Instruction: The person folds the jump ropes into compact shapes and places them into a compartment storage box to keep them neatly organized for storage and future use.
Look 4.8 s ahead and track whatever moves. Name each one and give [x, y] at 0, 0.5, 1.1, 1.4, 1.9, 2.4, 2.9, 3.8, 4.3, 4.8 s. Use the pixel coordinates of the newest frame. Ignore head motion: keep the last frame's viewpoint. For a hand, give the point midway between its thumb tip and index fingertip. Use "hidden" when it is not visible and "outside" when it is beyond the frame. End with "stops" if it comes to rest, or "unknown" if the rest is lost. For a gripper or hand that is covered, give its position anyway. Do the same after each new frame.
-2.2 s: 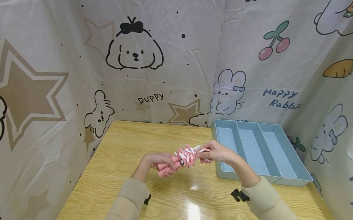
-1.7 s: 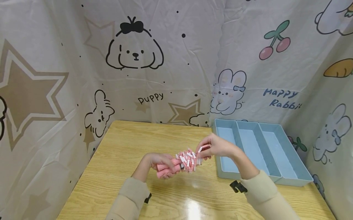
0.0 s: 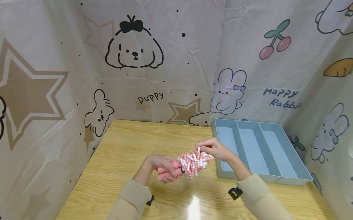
pink and white beaded jump rope: [186, 166] [186, 167] [185, 166] [185, 166] [185, 166] [186, 163] [185, 160] stops
right hand: [196, 148] [198, 151] [200, 151] [201, 151] stops

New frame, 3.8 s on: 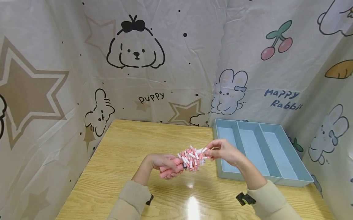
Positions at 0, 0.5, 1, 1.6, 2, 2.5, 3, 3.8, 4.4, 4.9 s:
right hand: [204, 152] [204, 150] [203, 150] [203, 148] [204, 146] [205, 152] [209, 154] [206, 148] [204, 144] [203, 145]

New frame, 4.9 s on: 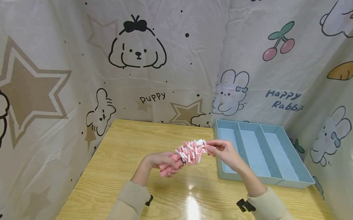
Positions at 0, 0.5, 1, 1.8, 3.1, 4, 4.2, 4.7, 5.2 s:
pink and white beaded jump rope: [186, 156] [187, 159] [185, 157] [186, 158] [187, 159] [190, 156] [191, 155] [198, 151] [206, 146]
left hand: [179, 165] [180, 168] [180, 166] [180, 168] [181, 169] [184, 166] [186, 165] [195, 161] [206, 156]
right hand: [205, 145] [205, 148] [203, 144] [201, 147] [201, 145] [211, 136] [216, 136] [229, 136] [238, 139]

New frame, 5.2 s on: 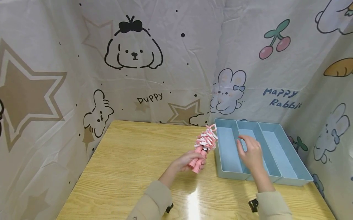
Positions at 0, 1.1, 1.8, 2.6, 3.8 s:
pink and white beaded jump rope: [204, 146] [221, 146] [229, 145] [234, 148] [229, 153]
left hand: [204, 156] [223, 153] [231, 153] [237, 156] [234, 156]
right hand: [236, 138] [244, 150] [243, 155] stops

